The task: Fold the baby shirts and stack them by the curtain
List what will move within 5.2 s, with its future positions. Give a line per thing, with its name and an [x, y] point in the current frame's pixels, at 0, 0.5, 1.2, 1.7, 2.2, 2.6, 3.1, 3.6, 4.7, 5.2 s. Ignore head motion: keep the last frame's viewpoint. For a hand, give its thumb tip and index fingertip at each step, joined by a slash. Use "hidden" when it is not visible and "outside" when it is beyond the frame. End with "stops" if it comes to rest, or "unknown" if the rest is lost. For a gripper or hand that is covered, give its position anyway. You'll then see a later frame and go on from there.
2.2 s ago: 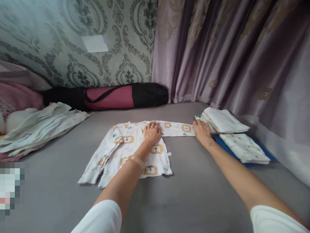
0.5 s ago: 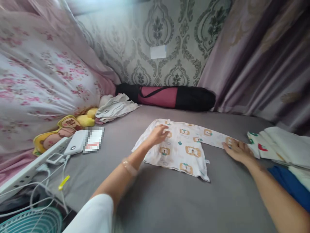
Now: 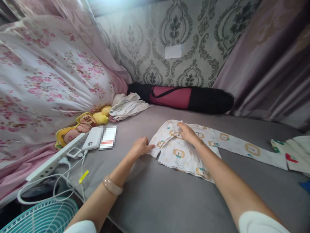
left hand: [154, 145]/[148, 146] [146, 131]/[144, 131] [140, 118]/[137, 119] [138, 112]/[138, 112] [138, 116]/[138, 115] [155, 118]/[156, 118] [161, 123]/[160, 120] [142, 116]/[141, 114] [150, 129]/[154, 128] [147, 128]/[150, 130]
right hand: [183, 130]/[177, 125] [176, 130]/[171, 124] [169, 128]/[170, 124] [166, 124]/[168, 121] stops

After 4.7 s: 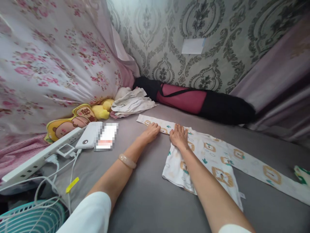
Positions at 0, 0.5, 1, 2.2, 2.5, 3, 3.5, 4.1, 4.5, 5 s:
white lion-print baby shirt: [200, 159] [200, 159] [200, 159] [204, 166] [205, 166] [205, 167] [202, 164] stops
left hand: [155, 133]/[159, 132] [151, 131]/[154, 133] [153, 132]/[151, 131] [171, 177]/[168, 168] [197, 197]/[192, 194] [197, 194]/[192, 191] [191, 169]/[188, 153] [197, 179]/[196, 164] [193, 153]/[188, 142] [196, 145]/[191, 135]
right hand: [173, 130]/[177, 125] [173, 130]/[176, 125] [231, 162]/[222, 162] [249, 217]/[247, 218] [221, 213]/[215, 211] [226, 209]/[217, 207] [214, 185]/[210, 167] [204, 191]/[197, 170] [205, 155]/[207, 146] [205, 146]/[207, 139]

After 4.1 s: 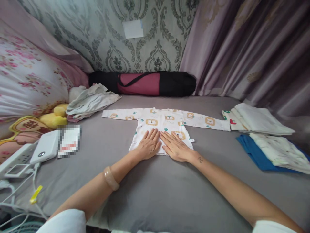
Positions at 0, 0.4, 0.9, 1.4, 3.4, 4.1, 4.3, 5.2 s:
left hand: [160, 143]/[160, 133] [157, 126]/[153, 119] [159, 119]/[155, 114] [151, 112]/[146, 109] unknown
right hand: [163, 148]/[159, 137] [165, 124]/[167, 117] [165, 117]/[168, 112] [173, 112]/[177, 109] [228, 125]/[231, 126] [224, 122]/[226, 119] [229, 110]/[233, 106] [203, 91]/[202, 87]

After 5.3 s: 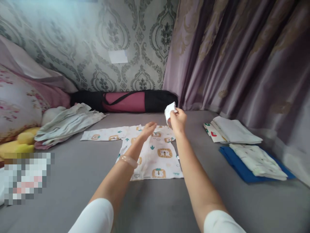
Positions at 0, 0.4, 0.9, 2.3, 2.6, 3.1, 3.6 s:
left hand: [157, 124]/[158, 125] [133, 124]/[138, 127] [136, 132]/[138, 128] [142, 135]/[140, 130] [141, 135]/[138, 129] stops
right hand: [172, 112]/[172, 108] [142, 126]/[142, 121] [171, 128]/[171, 124] [153, 133]/[157, 127] [156, 130]/[162, 126] [159, 132]/[163, 127] [159, 132]/[164, 126]

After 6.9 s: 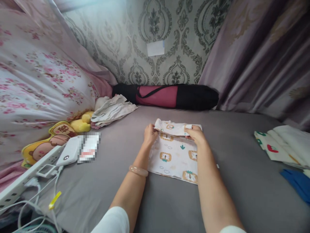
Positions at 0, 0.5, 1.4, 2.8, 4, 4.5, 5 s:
left hand: [155, 131]/[155, 127] [154, 134]/[156, 132] [154, 135]/[156, 134] [161, 127]/[162, 123] [153, 134]/[152, 129] [144, 159]/[142, 160] [146, 171]/[150, 165]

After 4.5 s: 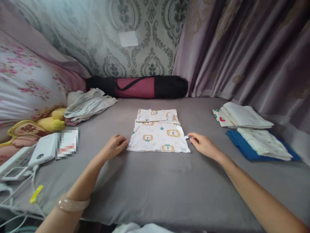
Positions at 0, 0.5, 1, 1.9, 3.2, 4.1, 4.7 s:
white lion-print baby shirt: [158, 131] [158, 132] [159, 132] [160, 123] [158, 119] stops
left hand: [128, 141]/[127, 143] [132, 150]/[135, 146] [130, 147]/[133, 147] [138, 114]/[136, 118] [137, 120]/[135, 124] [135, 127]/[134, 129] [152, 118]/[153, 113]
right hand: [191, 139]/[187, 136] [187, 151]/[183, 150] [190, 150]/[188, 153] [184, 112]/[183, 118] [183, 115]/[182, 124] [180, 124]/[182, 128] [160, 116]/[158, 113]

